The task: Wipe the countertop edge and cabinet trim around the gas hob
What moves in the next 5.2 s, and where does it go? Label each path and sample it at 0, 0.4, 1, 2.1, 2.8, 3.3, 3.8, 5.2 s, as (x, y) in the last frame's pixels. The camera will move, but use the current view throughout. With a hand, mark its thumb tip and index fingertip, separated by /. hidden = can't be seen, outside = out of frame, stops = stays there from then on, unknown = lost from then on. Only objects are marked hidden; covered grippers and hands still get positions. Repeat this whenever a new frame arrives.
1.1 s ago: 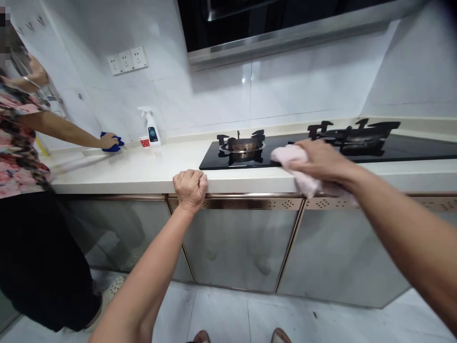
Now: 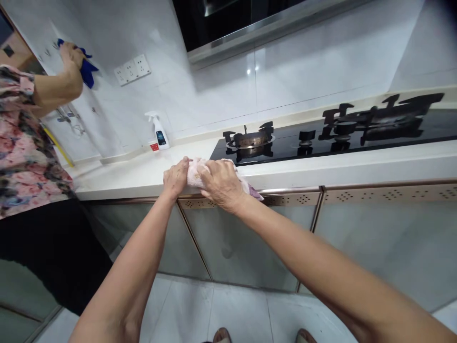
pale pink cleaning cloth: (211, 177) (279, 167) (352, 151) (393, 152) (247, 204) (268, 209) (276, 206) (269, 208)
left hand: (187, 159)/(192, 165) (196, 165)/(194, 172) (254, 217)/(251, 202) (250, 225)/(248, 206) (246, 225)/(239, 206) (247, 227)/(240, 207) (243, 227)/(237, 208) (245, 227)/(240, 210)
right hand: (204, 188)/(196, 169) (273, 184)/(273, 161) (347, 153)/(346, 134) (362, 176)/(403, 137) (250, 214)/(248, 203) (271, 221)/(270, 208) (279, 221)/(279, 206) (270, 220)/(277, 207)

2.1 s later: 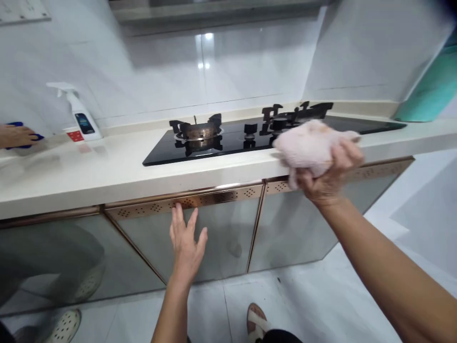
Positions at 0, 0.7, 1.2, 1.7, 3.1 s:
pale pink cleaning cloth: (311, 148) (196, 206) (218, 208) (225, 205) (219, 207)
left hand: (200, 229)/(197, 208) (196, 230)/(186, 210) (197, 232)/(188, 211) (192, 234)/(185, 213) (194, 234)/(189, 214)
right hand: (292, 169)/(317, 135) (200, 217)/(196, 206) (221, 221)/(219, 208) (228, 219)/(227, 204) (221, 220)/(226, 205)

